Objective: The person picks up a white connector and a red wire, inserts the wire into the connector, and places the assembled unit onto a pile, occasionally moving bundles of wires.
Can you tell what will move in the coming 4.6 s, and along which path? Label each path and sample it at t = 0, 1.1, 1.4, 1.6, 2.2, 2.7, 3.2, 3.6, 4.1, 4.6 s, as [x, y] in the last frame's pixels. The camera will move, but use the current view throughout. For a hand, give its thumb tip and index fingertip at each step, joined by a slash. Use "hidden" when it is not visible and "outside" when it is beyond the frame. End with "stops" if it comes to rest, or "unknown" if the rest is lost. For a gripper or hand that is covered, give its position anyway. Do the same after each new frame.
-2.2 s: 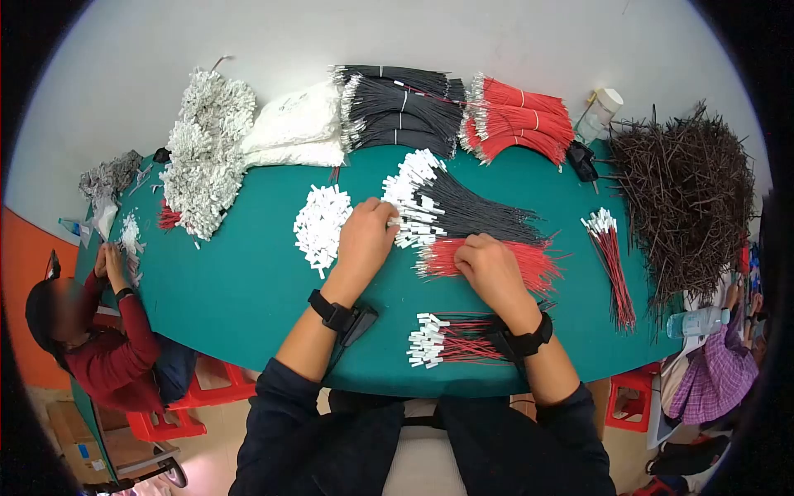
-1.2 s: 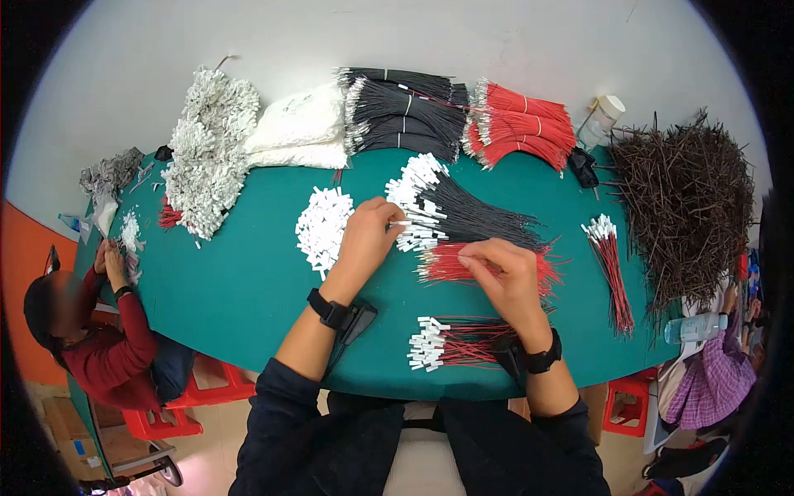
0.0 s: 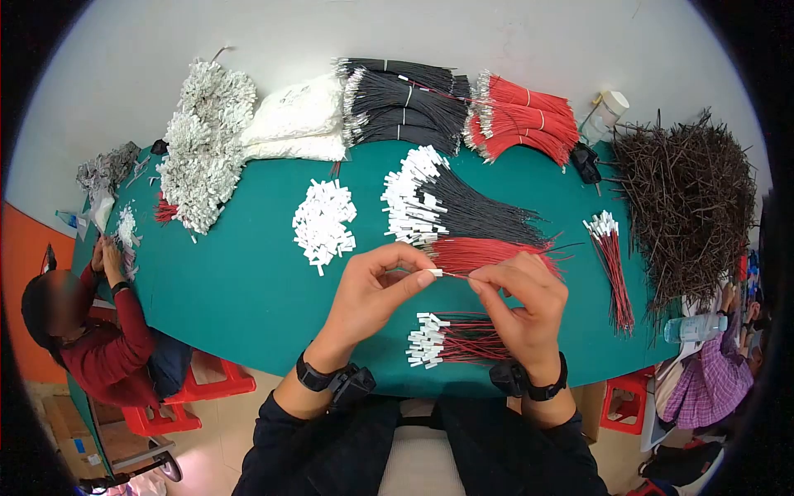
white connector with black wire: [435, 273] [440, 287] [443, 288] [444, 288] [447, 296] hidden hidden hidden hidden hidden
white connector with black wire: hidden hidden hidden hidden hidden hidden hidden hidden [441, 258] [444, 274]
red wire: hidden hidden hidden hidden hidden hidden hidden [491, 246] [491, 266] [491, 282]
left hand: [429, 276]/[431, 268] [435, 291]/[434, 285] [439, 291]/[436, 285] [438, 291]/[436, 286] [442, 300]/[439, 298] [413, 237]/[411, 228] [428, 202]/[429, 192] [429, 201]/[430, 194] [439, 262]/[441, 252] [443, 278]/[442, 269]
right hand: [477, 280]/[480, 274] [468, 289]/[469, 282] [467, 291]/[468, 284] [466, 291]/[467, 284] [473, 294]/[474, 286] [472, 276]/[475, 265] [470, 261]/[473, 261] [485, 253]/[478, 243] [487, 271]/[492, 263] [483, 283]/[489, 278]

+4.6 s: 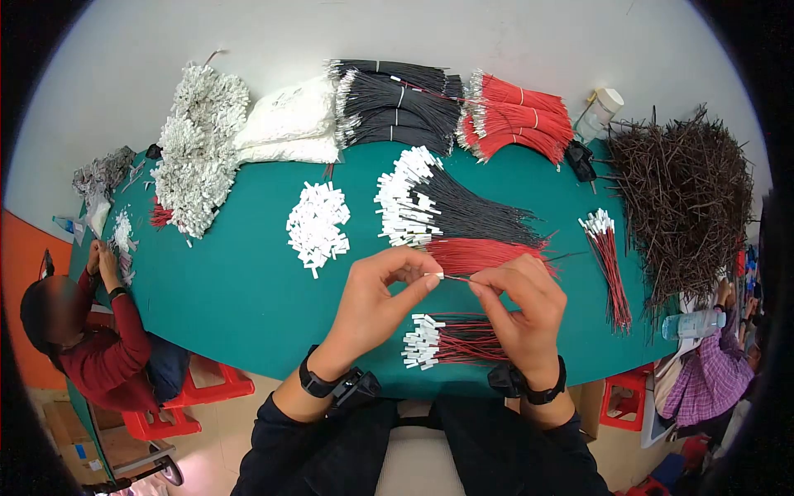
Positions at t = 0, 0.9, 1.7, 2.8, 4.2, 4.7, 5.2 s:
white connector with black wire: [438, 275] [440, 286] [447, 290] [433, 305] stops
white connector with black wire: hidden hidden hidden hidden [405, 247] [441, 275] [440, 278]
red wire: hidden hidden hidden hidden [484, 263] [488, 277] [485, 283]
left hand: [436, 280]/[435, 271] [437, 291]/[439, 280] [443, 293]/[445, 285] [416, 216]/[418, 211] [399, 246]/[401, 242] [436, 275]/[434, 269] [437, 278]/[435, 272]
right hand: [476, 285]/[482, 279] [474, 294]/[477, 286] [464, 293]/[468, 286] [452, 261]/[455, 258] [476, 269]/[477, 261] [480, 281]/[485, 273] [474, 283]/[482, 278]

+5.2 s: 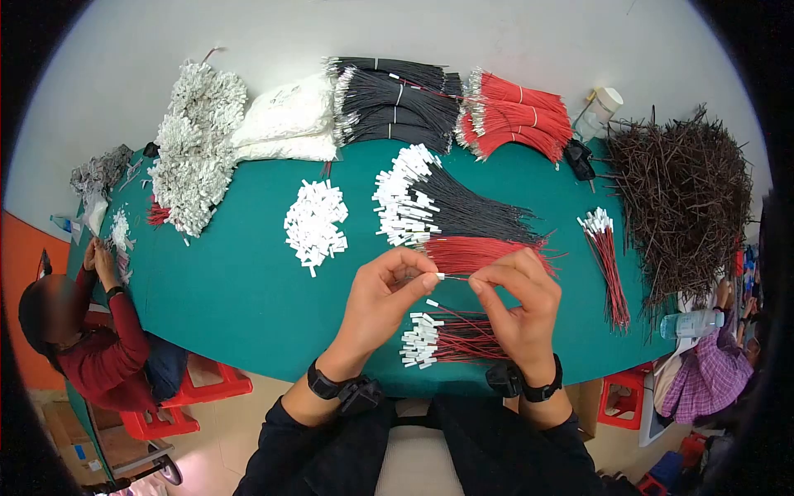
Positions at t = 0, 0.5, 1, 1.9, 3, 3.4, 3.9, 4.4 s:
left hand: [435, 277]/[434, 271] [438, 283]/[434, 277] [444, 291]/[443, 285] [434, 289]/[431, 284] [419, 232]/[421, 224] [408, 230]/[412, 231] [407, 235]/[412, 228] [409, 240]/[410, 229]
right hand: [473, 281]/[481, 277] [464, 282]/[470, 277] [455, 286]/[459, 281] [460, 292]/[463, 286] [450, 270]/[454, 267] [459, 258]/[463, 256] [479, 253]/[481, 249] [489, 243]/[487, 240]

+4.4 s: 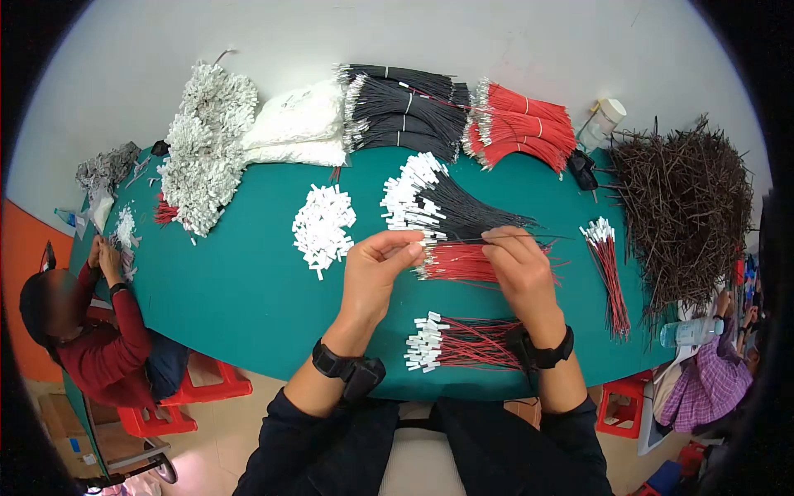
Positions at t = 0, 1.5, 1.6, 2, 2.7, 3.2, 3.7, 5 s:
white connector with black wire: [428, 243] [446, 281] [448, 284] [448, 287] [451, 292] [442, 304] hidden hidden
red wire: hidden [489, 286] [488, 288] [488, 290] [488, 295] [482, 310] hidden hidden
white connector with black wire: hidden hidden hidden hidden hidden hidden [430, 240] [441, 273]
left hand: [417, 246]/[418, 234] [442, 286]/[443, 272] [445, 289]/[444, 275] [443, 292]/[443, 280] [445, 298]/[446, 289] [441, 315]/[440, 307] [426, 245]/[424, 239] [431, 269]/[438, 267]
right hand: [494, 250]/[492, 247] [480, 287]/[486, 282] [477, 287]/[484, 283] [472, 289]/[477, 283] [467, 294]/[471, 288] [481, 318]/[485, 312] [462, 251]/[469, 248] [481, 284]/[483, 274]

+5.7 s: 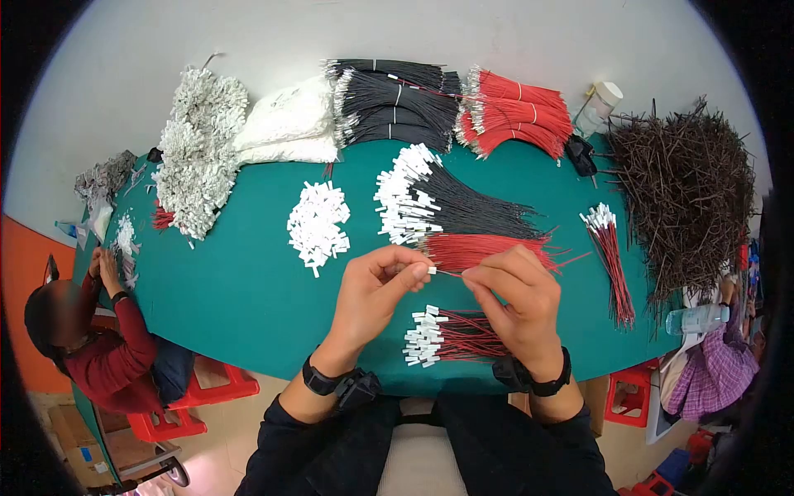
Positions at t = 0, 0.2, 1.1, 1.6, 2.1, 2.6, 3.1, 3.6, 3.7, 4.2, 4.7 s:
white connector with black wire: [432, 270] [434, 271] [444, 285] [436, 303] hidden hidden hidden hidden hidden hidden hidden
red wire: [484, 277] [485, 278] [482, 288] [482, 306] hidden hidden hidden hidden hidden hidden hidden
white connector with black wire: hidden hidden hidden hidden hidden [422, 227] [430, 273] [435, 285] [436, 286] [432, 282] [437, 287]
red wire: hidden hidden hidden hidden hidden [475, 253] [479, 280] [477, 287] stops
left hand: [422, 264]/[429, 264] [426, 267]/[430, 266] [436, 282]/[442, 278] [431, 302]/[434, 296] [430, 225]/[432, 218] [417, 227]/[418, 223] [425, 275]/[425, 268] [428, 284]/[427, 278] stops
right hand: [472, 282]/[472, 273] [470, 282]/[469, 273] [462, 287]/[462, 277] [484, 308]/[486, 298] [455, 261]/[456, 251] [459, 256]/[458, 250] [472, 281]/[474, 273] [467, 286]/[470, 280] stops

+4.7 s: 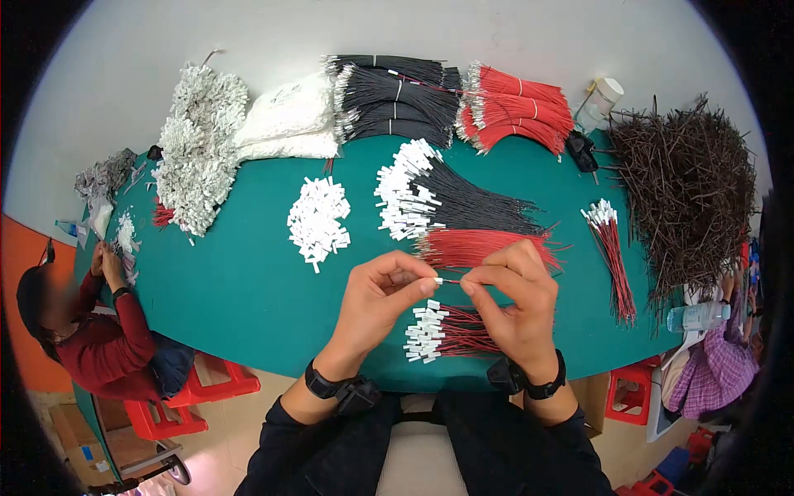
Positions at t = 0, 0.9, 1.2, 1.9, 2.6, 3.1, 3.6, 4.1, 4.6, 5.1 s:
white connector with black wire: [438, 281] [443, 287] [436, 308] hidden hidden hidden hidden hidden hidden hidden
red wire: [480, 284] [481, 291] [477, 311] hidden hidden hidden hidden hidden hidden hidden
red wire: hidden hidden hidden hidden [487, 262] [488, 270] [485, 277] [482, 277] stops
left hand: [431, 281]/[430, 274] [440, 290]/[436, 285] [435, 304]/[433, 294] [417, 219]/[421, 210] [427, 271]/[429, 262] [428, 273]/[430, 264] [424, 272]/[425, 261] [424, 273]/[424, 266] stops
right hand: [469, 284]/[473, 276] [460, 290]/[464, 283] [476, 302]/[479, 299] [452, 254]/[452, 247] [470, 272]/[469, 259] [469, 278]/[469, 266] stops

